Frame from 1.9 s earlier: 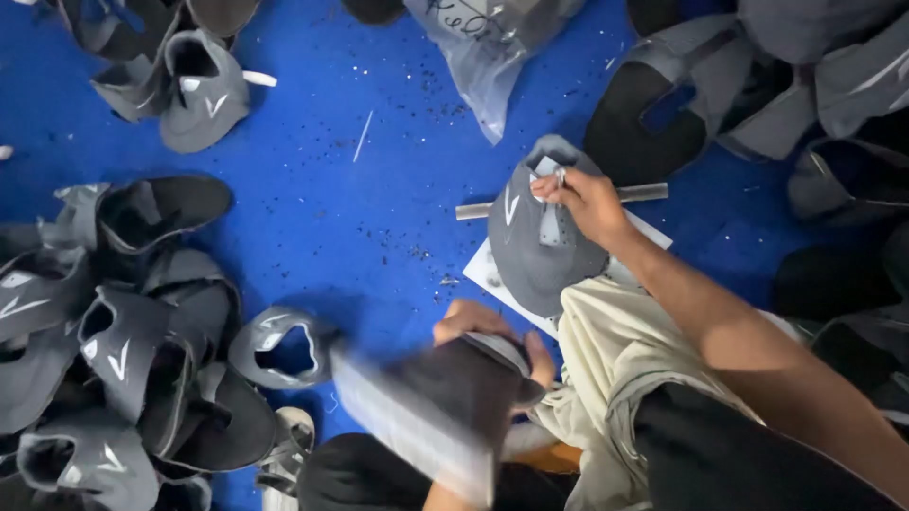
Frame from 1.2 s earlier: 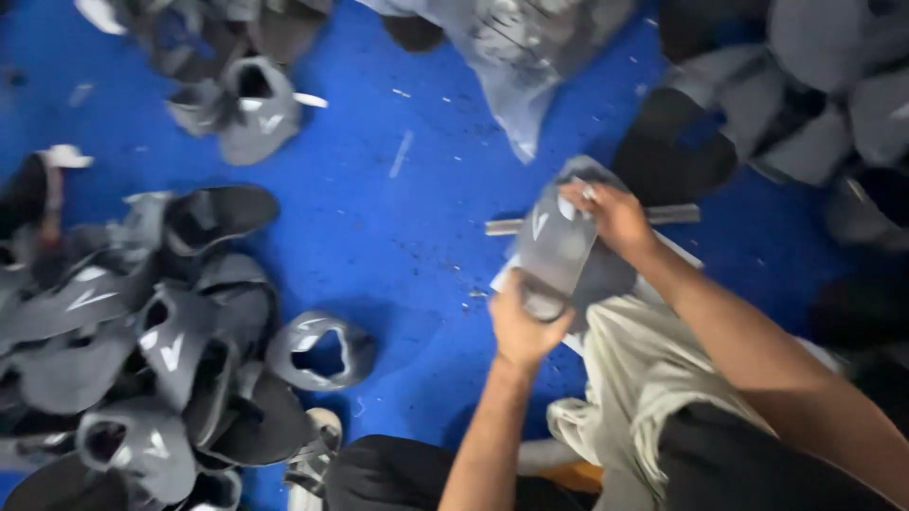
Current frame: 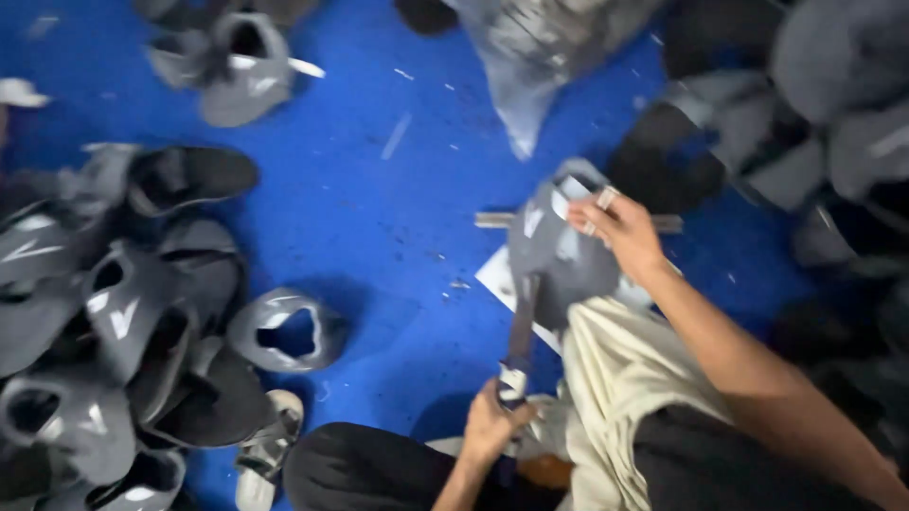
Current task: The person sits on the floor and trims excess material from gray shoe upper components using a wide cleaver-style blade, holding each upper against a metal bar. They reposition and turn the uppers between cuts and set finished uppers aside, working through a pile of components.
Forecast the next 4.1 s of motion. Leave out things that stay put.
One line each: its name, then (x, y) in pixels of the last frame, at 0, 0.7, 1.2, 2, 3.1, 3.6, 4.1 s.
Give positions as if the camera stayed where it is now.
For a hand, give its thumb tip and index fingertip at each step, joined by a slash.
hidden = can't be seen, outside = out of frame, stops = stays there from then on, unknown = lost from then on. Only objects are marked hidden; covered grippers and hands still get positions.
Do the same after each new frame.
wide metal blade with wrapped handle: (520, 341) (579, 245) (586, 260) (698, 194) (616, 223) (579, 254) (582, 340)
small metal punch: (602, 203) (556, 196) (567, 195) (558, 172) (579, 154) (583, 170) (639, 178)
gray shoe upper: (561, 248) (585, 216) (591, 227) (591, 227) (591, 227) (591, 227) (578, 212)
left hand: (536, 410)/(515, 387) (535, 379)/(503, 365) (529, 349)/(504, 338) (540, 334)/(510, 322) (540, 320)/(513, 311) (530, 340)/(502, 320) (543, 213)/(507, 210)
right hand: (589, 209)/(579, 207) (546, 210)/(541, 211) (551, 203)/(543, 204) (553, 170)/(548, 177) (568, 155)/(561, 164) (573, 184)/(562, 175) (630, 182)/(630, 172)

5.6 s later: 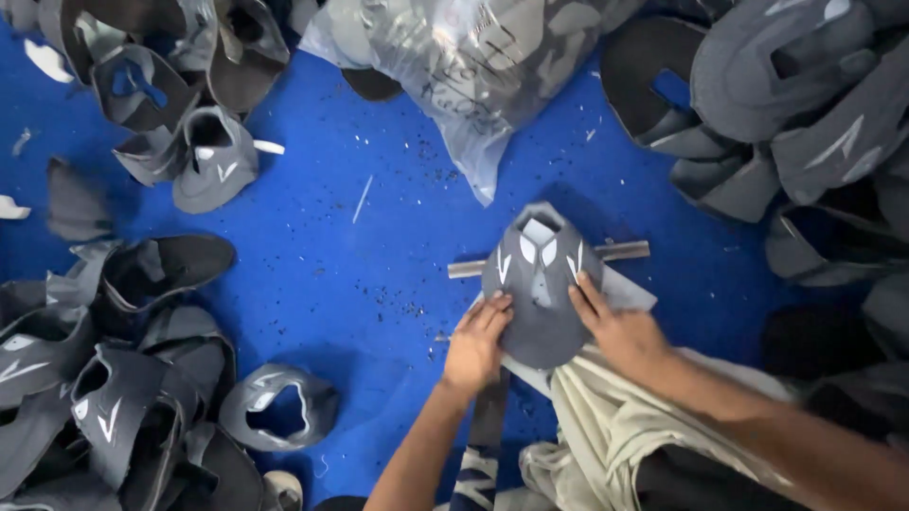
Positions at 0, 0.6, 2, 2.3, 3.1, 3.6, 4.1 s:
wide metal blade with wrapped handle: (484, 440) (484, 440) (397, 491) (502, 346) (427, 374) (471, 314) (487, 344)
small metal punch: hidden (570, 262) (547, 251) (552, 260) (550, 242) (548, 225) (589, 199)
gray shoe upper: (541, 287) (529, 288) (534, 268) (538, 286) (534, 290) (540, 295) (540, 295)
left hand: (500, 342)/(512, 313) (515, 450)/(492, 385) (520, 416)/(477, 401) (522, 406)/(500, 389) (520, 406)/(487, 392) (521, 383)/(484, 372) (512, 411)/(485, 399)
right hand: (605, 324)/(574, 286) (561, 273)/(555, 268) (543, 264)/(532, 266) (550, 268)/(542, 268) (544, 245)/(540, 250) (543, 223)/(539, 226) (568, 208)/(564, 210)

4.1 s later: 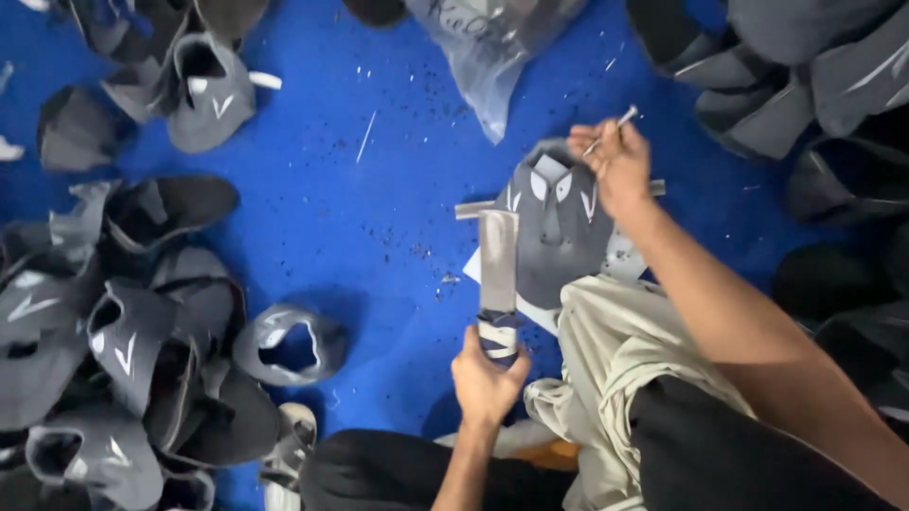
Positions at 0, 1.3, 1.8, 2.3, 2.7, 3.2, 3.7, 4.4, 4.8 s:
wide metal blade with wrapped handle: (497, 281) (433, 399) (402, 422) (382, 340) (489, 248) (494, 266) (560, 391) stops
small metal punch: (611, 131) (534, 206) (536, 187) (538, 174) (551, 147) (548, 164) (611, 158) hidden hidden
gray shoe upper: (554, 227) (549, 224) (547, 226) (546, 225) (554, 231) (554, 231) (551, 205) (240, 259) (240, 259)
gray shoe upper: (689, 35) (689, 35) (689, 35) (689, 35) (689, 35) (689, 35) (689, 35) (526, 240) (566, 132)
left hand: (523, 349)/(496, 338) (517, 333)/(484, 324) (521, 329)/(474, 314) (517, 326)/(470, 320) (525, 321)/(496, 313) (520, 331)/(490, 309) (523, 214)/(487, 207) (474, 250)/(447, 234) (511, 147)/(530, 116)
right hand: (588, 141)/(583, 143) (535, 208)/(526, 214) (531, 197)/(522, 197) (529, 178)/(525, 182) (538, 157)/(535, 163) (543, 176)/(535, 170) (605, 166)/(595, 154) (577, 304)/(567, 299) (606, 139)/(587, 101)

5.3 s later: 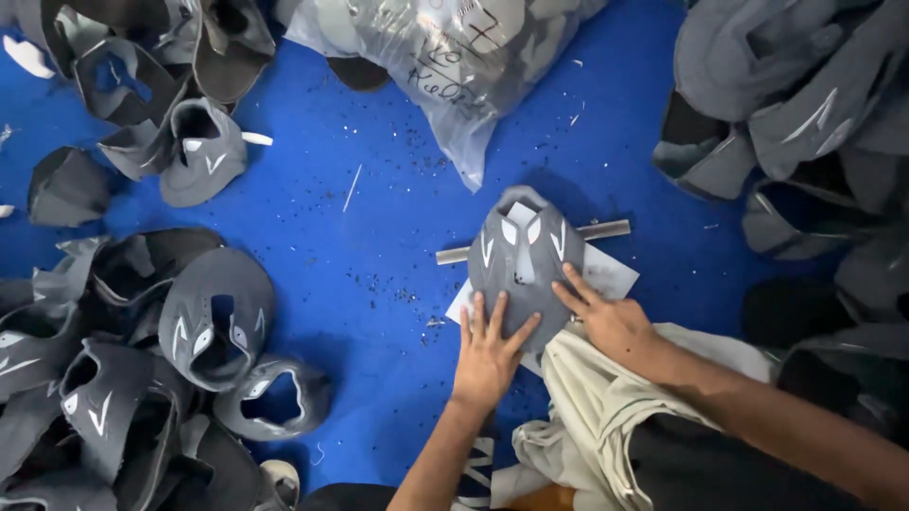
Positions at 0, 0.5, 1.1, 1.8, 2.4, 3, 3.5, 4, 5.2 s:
wide metal blade with wrapped handle: (479, 461) (479, 461) (407, 485) (363, 378) (439, 308) (450, 293) (484, 293) (503, 275) (414, 326)
small metal punch: hidden (543, 226) (531, 267) (537, 230) (535, 217) (533, 212) (549, 193) hidden (507, 226)
left hand: (521, 351)/(537, 312) (501, 463)/(456, 401) (507, 405)/(463, 382) (498, 412)/(463, 408) (508, 384)/(470, 363) (510, 369)/(483, 354) (519, 364)/(493, 352) (524, 346)/(491, 320) (485, 387)/(454, 379)
right hand: (593, 319)/(558, 283) (535, 239)/(529, 238) (534, 269)/(511, 261) (532, 238)/(521, 239) (528, 226)/(519, 227) (525, 216)/(519, 219) (541, 190)/(537, 197) (539, 217)/(525, 206) (500, 226)/(495, 232)

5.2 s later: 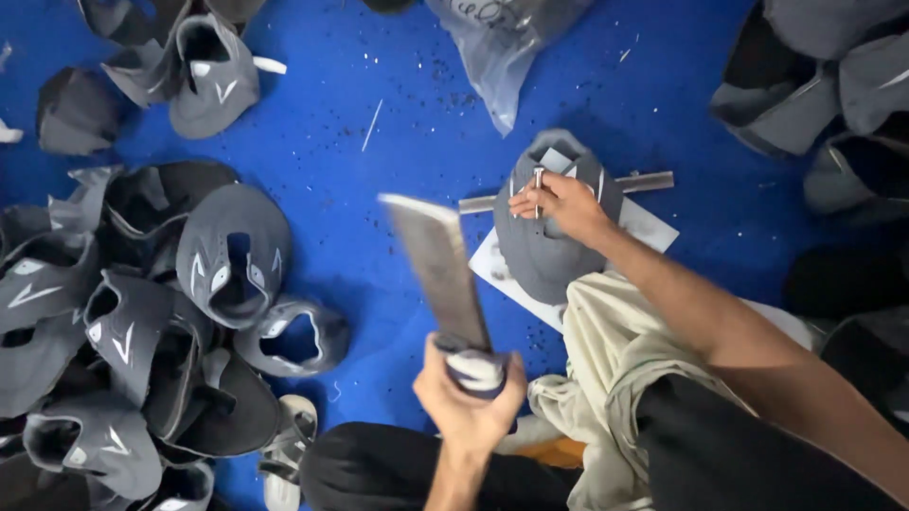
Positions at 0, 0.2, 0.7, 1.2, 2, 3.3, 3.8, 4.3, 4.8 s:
wide metal blade with wrapped handle: (447, 291) (402, 462) (447, 291) (499, 263) (463, 365) (506, 393) (506, 393) (506, 393) (504, 375)
gray shoe upper: (552, 220) (551, 219) (552, 227) (560, 238) (552, 238) hidden (15, 118) hidden hidden
gray shoe upper: (828, 23) (828, 23) (828, 23) (828, 23) (828, 23) hidden (593, 206) (554, 230) (557, 225)
left hand: (513, 357)/(480, 347) (513, 374)/(458, 362) (527, 352)/(479, 340) (532, 333)/(503, 325) (515, 310)/(492, 304) (499, 311)/(483, 292) (520, 217)/(524, 191) (531, 313)/(550, 275) (558, 349)/(551, 291)

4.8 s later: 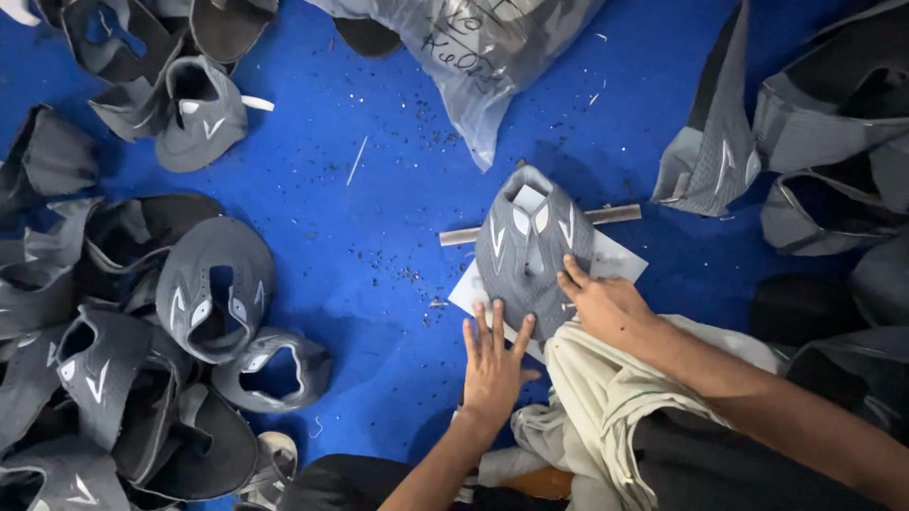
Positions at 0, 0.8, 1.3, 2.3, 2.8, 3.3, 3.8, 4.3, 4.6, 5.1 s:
wide metal blade with wrapped handle: (487, 401) (483, 372) (511, 318) (444, 296) (505, 261) (511, 271) (515, 271) (426, 336) (495, 320) (446, 427)
small metal punch: hidden (536, 246) (551, 241) (539, 218) (541, 198) (551, 185) (542, 208) (519, 239) (519, 242) (519, 247)
left hand: (539, 374)/(531, 316) (513, 447)/(470, 399) (524, 376)/(496, 356) (518, 357)/(482, 349) (531, 346)/(496, 334) (528, 346)/(500, 330) (523, 343)/(492, 330) (500, 410)/(459, 412) (511, 373)/(482, 357) (512, 366)/(476, 354)
right hand: (581, 314)/(564, 274) (534, 254)/(530, 257) (548, 255)/(532, 247) (532, 220)/(526, 224) (535, 204)/(534, 210) (539, 200)/(531, 201) (537, 215)/(529, 209) (512, 245)/(507, 246) (521, 263)/(505, 260) (519, 251)/(510, 252)

